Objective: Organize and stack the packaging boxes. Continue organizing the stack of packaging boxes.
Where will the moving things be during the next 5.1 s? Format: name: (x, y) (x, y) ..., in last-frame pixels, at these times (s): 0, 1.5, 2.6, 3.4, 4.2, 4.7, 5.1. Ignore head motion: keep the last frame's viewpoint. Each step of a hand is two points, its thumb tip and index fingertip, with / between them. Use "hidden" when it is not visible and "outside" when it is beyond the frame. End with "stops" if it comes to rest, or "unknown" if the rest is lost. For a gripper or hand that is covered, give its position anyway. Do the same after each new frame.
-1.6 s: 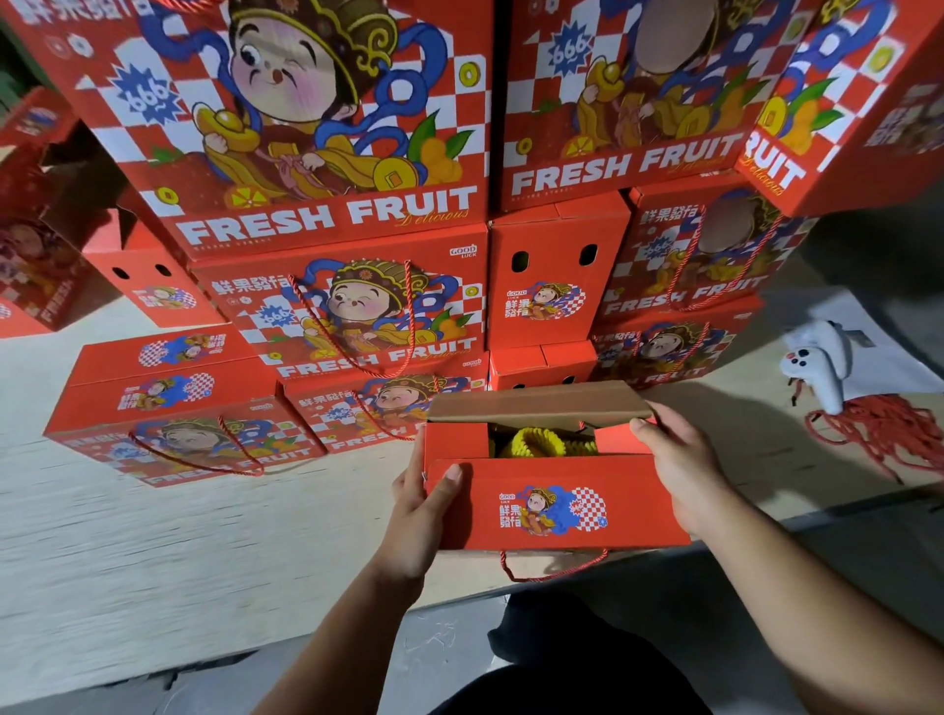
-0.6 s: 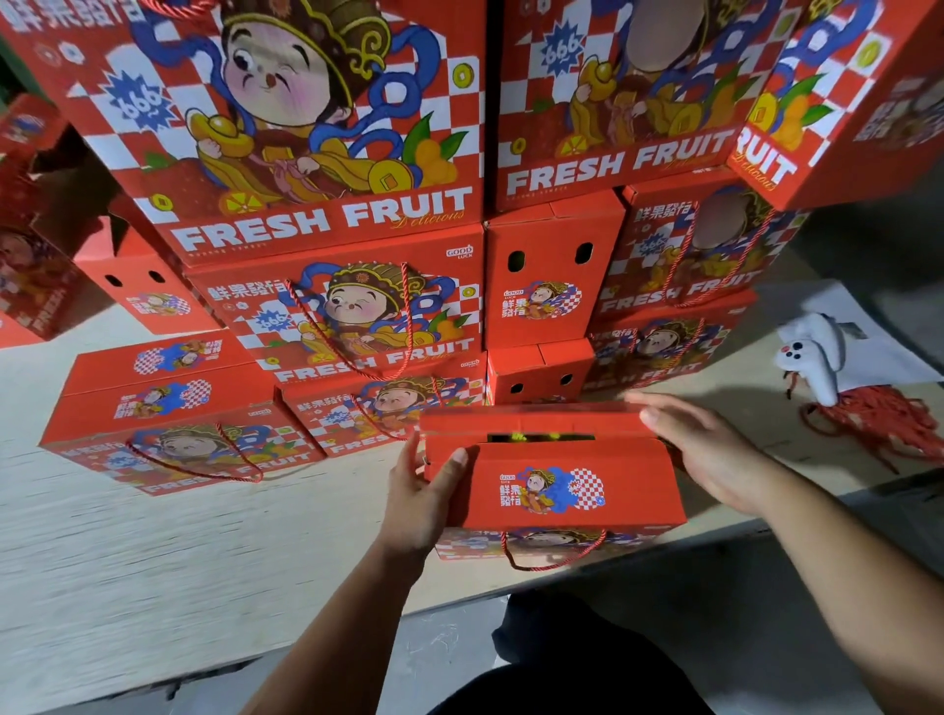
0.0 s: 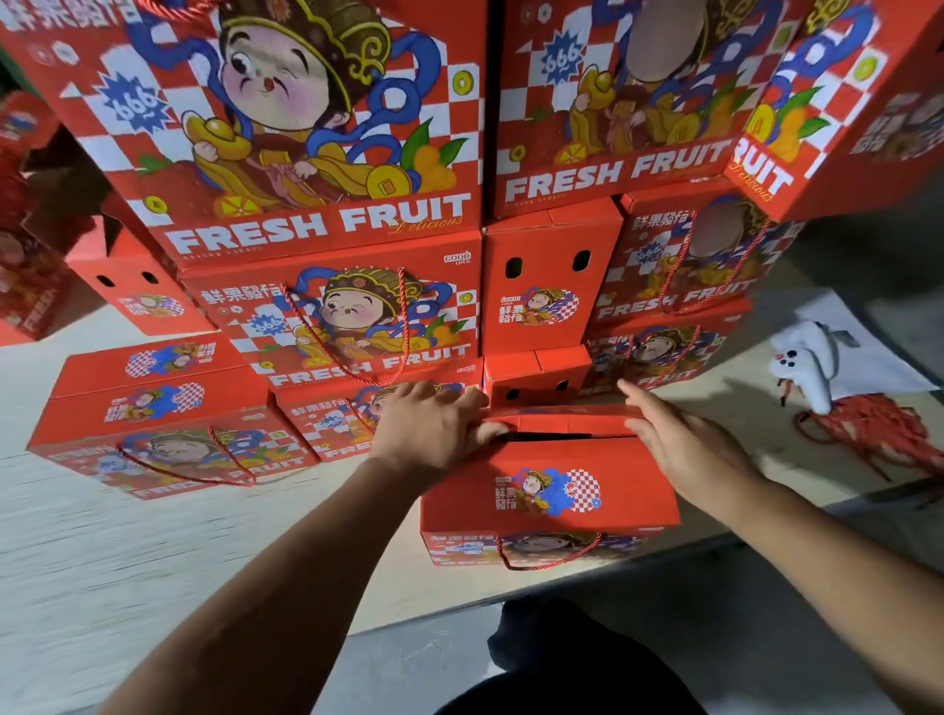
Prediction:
left hand: (507, 428)/(471, 408) (519, 461)/(504, 398) (460, 417)/(436, 401) (492, 446)/(478, 404) (538, 549)/(484, 473) (543, 537)/(502, 435) (533, 553)/(490, 471)
right hand: (629, 435)/(624, 385) (584, 452)/(571, 396) (601, 453)/(616, 387) (580, 530)/(622, 472) (556, 557)/(598, 468) (544, 546)/(569, 431) (564, 569)/(585, 457)

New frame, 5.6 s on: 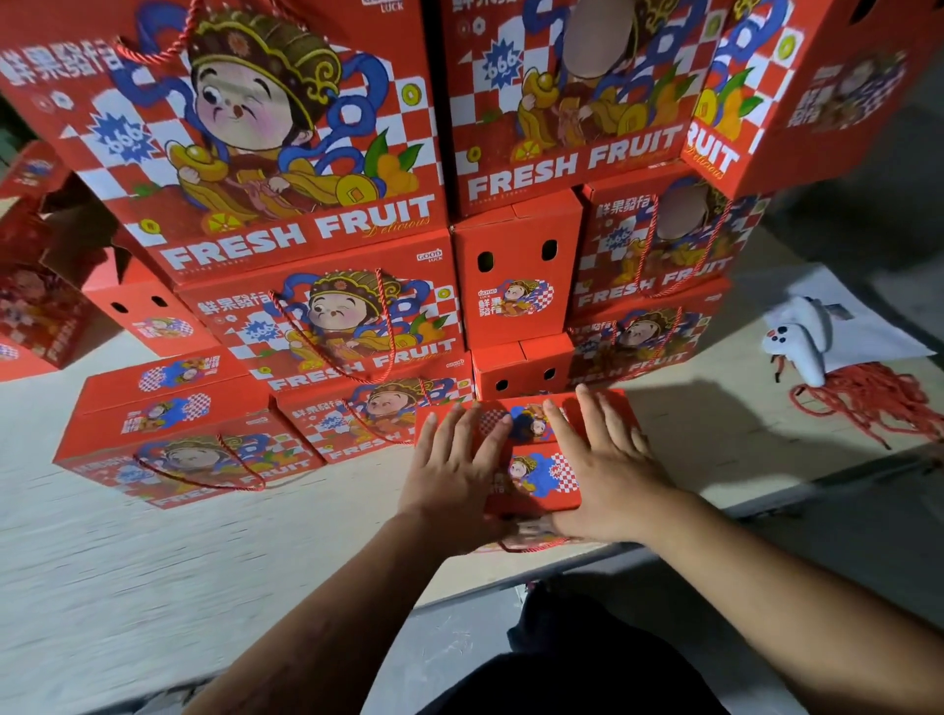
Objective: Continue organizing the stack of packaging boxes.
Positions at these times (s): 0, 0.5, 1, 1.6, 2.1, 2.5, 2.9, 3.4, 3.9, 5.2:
red fruit gift box with rope handles: (531, 466) (533, 468) (528, 464) (534, 465) (536, 474) (528, 504) (507, 487) (490, 474) stops
left hand: (529, 521)/(503, 409) (515, 523)/(469, 460) (519, 515)/(487, 414) (533, 512)/(475, 440) (496, 432)/(449, 436) (566, 539)/(566, 570) (506, 556)/(491, 477) (491, 530)/(455, 443) (495, 527)/(458, 451) (419, 426)/(364, 399)
right hand: (541, 521)/(554, 396) (526, 505)/(558, 436) (512, 482)/(535, 390) (518, 463)/(546, 431) (580, 419)/(638, 447) (470, 471)/(443, 403) (502, 463)/(520, 402) (478, 423)/(487, 393) (493, 438)/(491, 395) (485, 448)/(503, 384)

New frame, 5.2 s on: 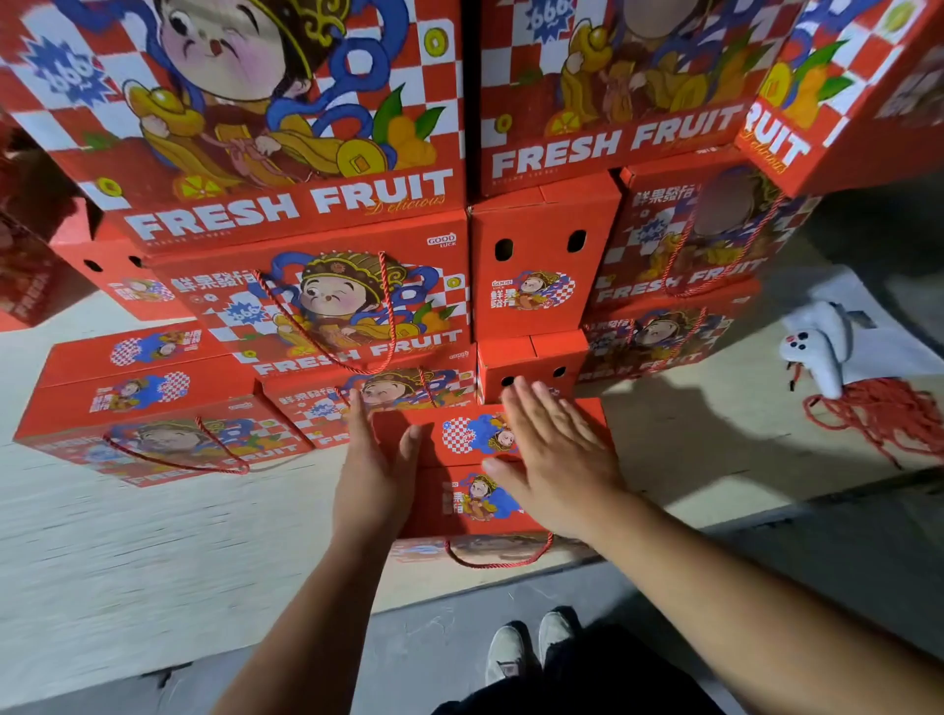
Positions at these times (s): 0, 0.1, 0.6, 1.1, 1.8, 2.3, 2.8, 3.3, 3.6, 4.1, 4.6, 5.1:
red fruit gift box with rope handles: (494, 479) (491, 480) (498, 478) (508, 472) (497, 474) (482, 470) (485, 461) (533, 457) (515, 465) (505, 491) (461, 485) (166, 465)
left hand: (417, 425)/(358, 390) (417, 422)/(374, 400) (376, 414)/(402, 426) (377, 423)/(404, 431) (363, 487)/(370, 498) (495, 487)/(507, 508) (397, 342)/(400, 338) (358, 472)/(368, 463) (370, 466)/(404, 453) (370, 512)/(398, 486) (347, 545)/(348, 505) outside
right hand: (488, 455)/(511, 385) (556, 442)/(589, 381) (476, 480)/(487, 407) (393, 482)/(403, 409) (580, 383)/(570, 419) (488, 393)/(482, 388) (485, 333)/(477, 326) (482, 330)/(483, 318) (507, 311)/(504, 310) (563, 360)/(553, 314) (536, 412)/(546, 383) (83, 464)/(60, 325)

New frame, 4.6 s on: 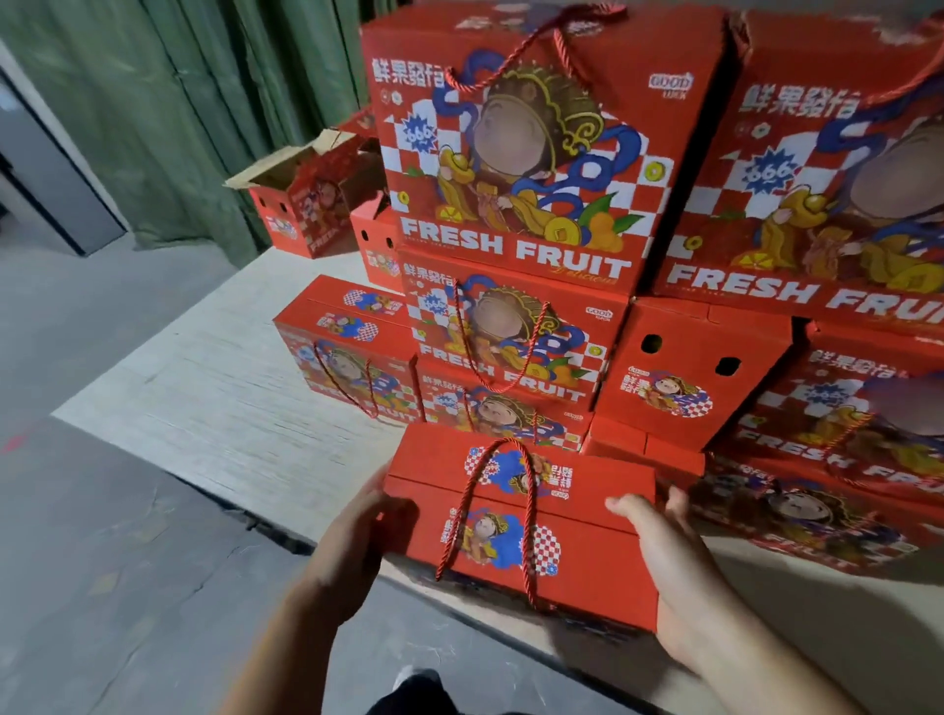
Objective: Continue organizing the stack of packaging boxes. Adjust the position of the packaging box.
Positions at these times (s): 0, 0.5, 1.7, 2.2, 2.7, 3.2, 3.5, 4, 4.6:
red fruit gift box with rope handles: (519, 531) (268, 352) (316, 251) stops
red fruit gift box with rope handles: (307, 195) (307, 195) (307, 195) (301, 187) (319, 200) (257, 256) (241, 314) (290, 433) (433, 488)
left hand: (410, 500)/(426, 476) (147, 337)/(170, 294) (186, 224)/(195, 215) (263, 174)/(271, 179) (264, 213)/(276, 201) (192, 263)/(215, 265) (164, 319)/(173, 335) (175, 452)/(209, 428) (376, 511)/(395, 502)
right hand: (609, 492)/(632, 473) (314, 345)/(346, 266) (143, 232)/(151, 196) (222, 224)/(241, 201) (226, 253)/(238, 232) (175, 272)/(194, 228) (189, 353)/(204, 328) (308, 473)/(302, 436) (504, 521)/(542, 542)

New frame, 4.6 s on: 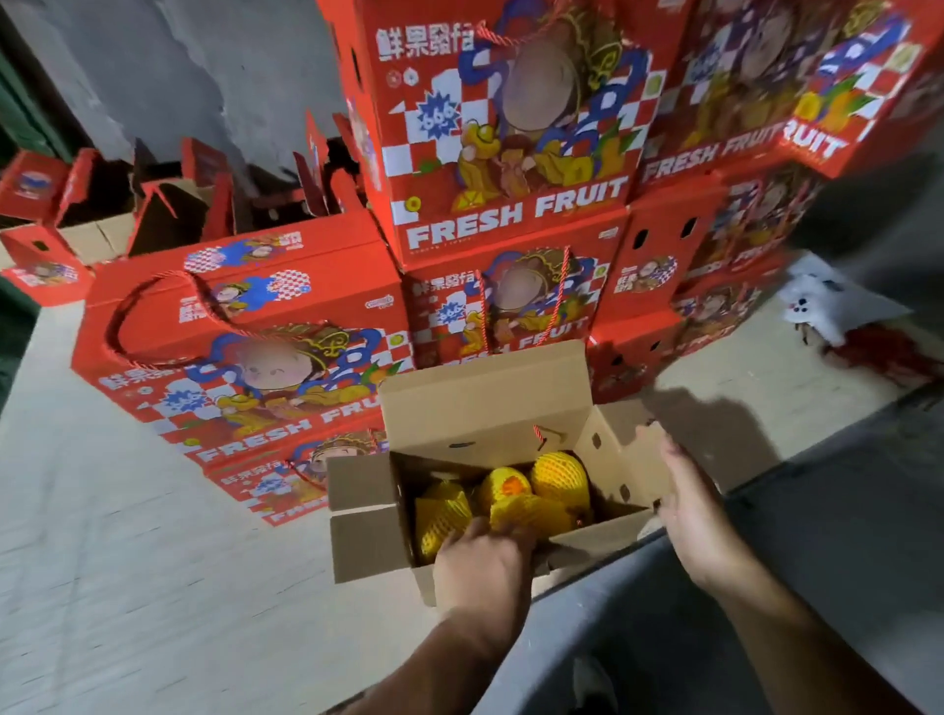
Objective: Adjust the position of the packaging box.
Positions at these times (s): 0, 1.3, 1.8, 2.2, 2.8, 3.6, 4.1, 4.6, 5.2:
red fruit gift box with rope handles: (504, 494) (667, 441) (670, 436) (677, 440) (698, 418) (678, 424) (659, 416) (648, 414) (676, 422)
left hand: (538, 536)/(532, 518) (571, 447)/(545, 424) (551, 454)/(531, 419) (539, 470)/(523, 434) (528, 435)/(529, 423) (557, 445)/(527, 415) (588, 458)/(554, 442) (571, 432)/(505, 409) (561, 441)/(467, 419)
right hand: (658, 437)/(658, 439) (744, 395)/(703, 412) (665, 438)/(645, 392) (731, 461)/(684, 401) (724, 417)/(698, 372) (673, 407)/(667, 352) (666, 411)/(637, 381) (661, 402)/(638, 371) (665, 397)/(653, 367)

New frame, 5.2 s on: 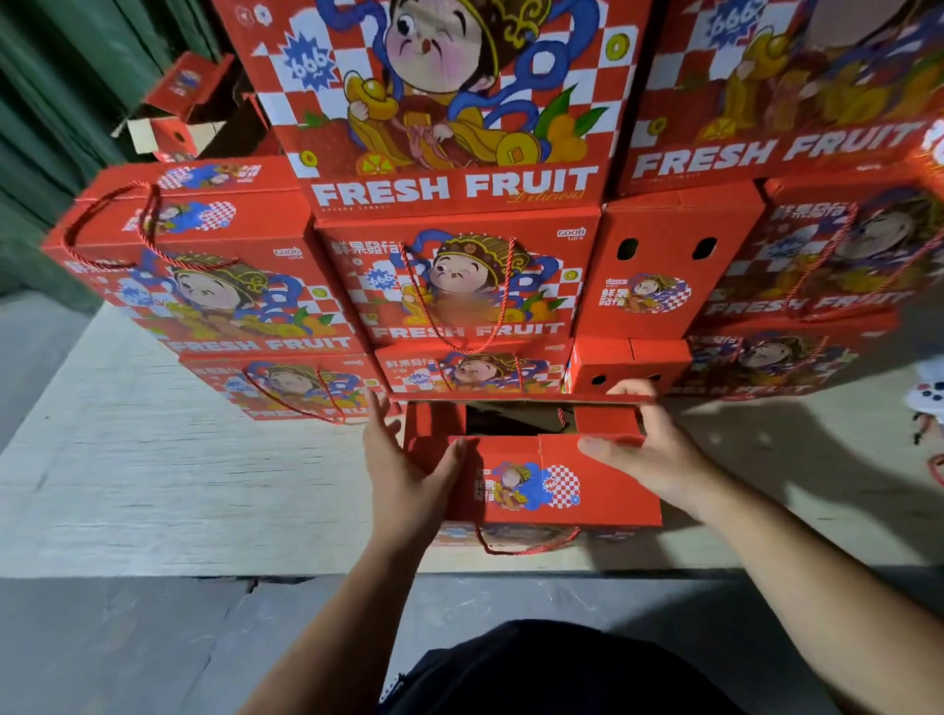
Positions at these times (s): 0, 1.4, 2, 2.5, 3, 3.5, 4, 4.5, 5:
left hand: (465, 442)/(378, 389) (495, 447)/(498, 385) (495, 440)/(485, 379) (490, 430)/(469, 372) (422, 426)/(396, 417) (509, 483)/(487, 447) (454, 370)/(455, 388) (451, 442)/(452, 378) (446, 493)/(468, 418)
right hand: (585, 439)/(604, 401) (545, 496)/(560, 417) (544, 552)/(559, 456) (517, 523)/(540, 412) (570, 484)/(591, 437) (565, 487)/(587, 424) (576, 496)/(590, 445) (568, 490)/(572, 448) (583, 488)/(591, 437)

